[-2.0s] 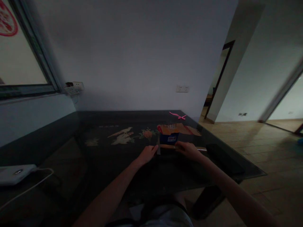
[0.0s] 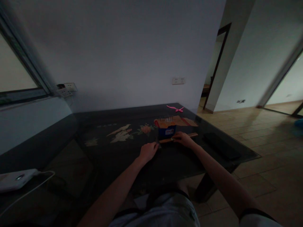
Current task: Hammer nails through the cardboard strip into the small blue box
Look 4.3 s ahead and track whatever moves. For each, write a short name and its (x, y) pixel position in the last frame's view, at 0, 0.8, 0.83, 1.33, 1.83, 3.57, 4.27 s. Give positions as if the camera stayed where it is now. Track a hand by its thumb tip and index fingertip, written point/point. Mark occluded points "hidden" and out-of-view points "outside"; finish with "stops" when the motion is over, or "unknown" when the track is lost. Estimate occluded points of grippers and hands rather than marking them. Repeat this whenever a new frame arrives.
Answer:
left hand: (158, 145)/(156, 148) (159, 147)/(157, 149) (159, 147)/(157, 149) (159, 147)/(157, 149) (159, 148)/(157, 150) (130, 132)/(131, 130) (130, 131)/(130, 129)

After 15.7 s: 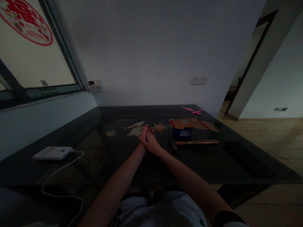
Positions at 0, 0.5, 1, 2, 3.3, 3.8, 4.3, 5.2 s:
right hand: (139, 138)/(141, 131) (139, 138)/(141, 132) (139, 138)/(141, 131) (139, 138)/(141, 131) (139, 138)/(142, 132) (139, 138)/(141, 130) (134, 152)/(138, 135) unknown

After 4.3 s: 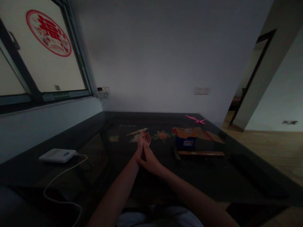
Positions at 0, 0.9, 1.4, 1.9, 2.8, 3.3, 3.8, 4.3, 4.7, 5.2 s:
cardboard strip with red stripes: (196, 132) (196, 132) (194, 131) (173, 128) (162, 134) stops
small blue box: (186, 143) (186, 143) (183, 143) (166, 140) (151, 145) stops
left hand: (144, 132)/(145, 130) (153, 137)/(153, 135) (153, 138)/(154, 135) (149, 135)/(151, 133) (145, 132)/(145, 131) (145, 131)/(145, 131) (146, 131)/(146, 131) (148, 132)/(148, 130) (148, 131)/(148, 130) (146, 129)/(147, 128)

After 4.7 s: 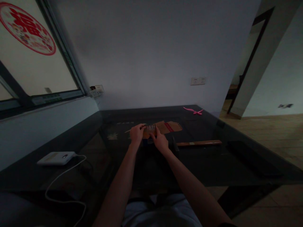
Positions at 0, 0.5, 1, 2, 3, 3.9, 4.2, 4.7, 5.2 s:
metal nail: (145, 127) (143, 125) (123, 137) (118, 145) hidden hidden hidden hidden hidden
metal nail: hidden hidden hidden hidden (146, 127) (135, 126) (114, 140) (113, 146) (111, 146)
left hand: (145, 127)/(145, 126) (143, 125)/(143, 124) (123, 139)/(124, 138) (117, 148)/(118, 145) (144, 129)/(145, 127) (134, 124)/(135, 125) (113, 142)/(115, 142) (110, 148)/(114, 147) (107, 148)/(113, 146)

